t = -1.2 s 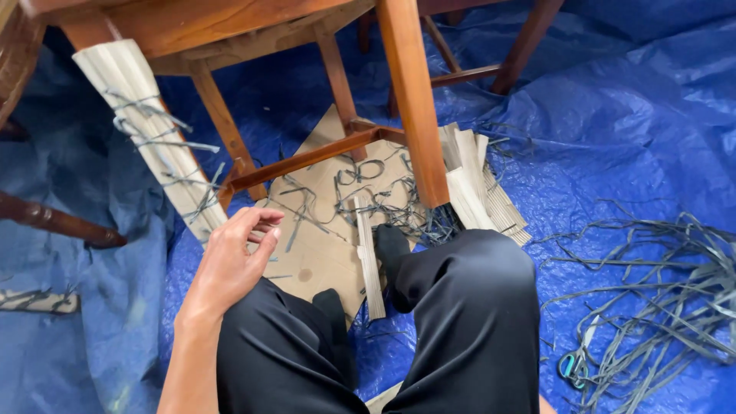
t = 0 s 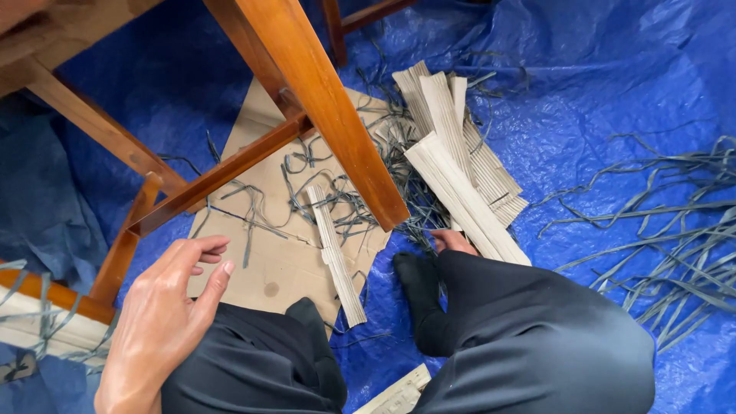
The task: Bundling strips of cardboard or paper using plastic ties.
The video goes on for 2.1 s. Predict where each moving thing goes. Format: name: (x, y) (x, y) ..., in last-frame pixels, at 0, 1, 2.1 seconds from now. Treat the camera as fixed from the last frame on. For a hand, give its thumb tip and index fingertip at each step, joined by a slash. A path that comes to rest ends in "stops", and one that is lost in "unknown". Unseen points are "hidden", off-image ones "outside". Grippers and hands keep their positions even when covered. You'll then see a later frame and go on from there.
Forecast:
gray plastic tie: (423, 232) (415, 213) (349, 272)
left hand: (230, 266)/(220, 242) (209, 321)/(197, 286) (340, 328)/(321, 248)
right hand: (437, 243)/(434, 231) (421, 217)/(424, 211) (354, 254)/(364, 238)

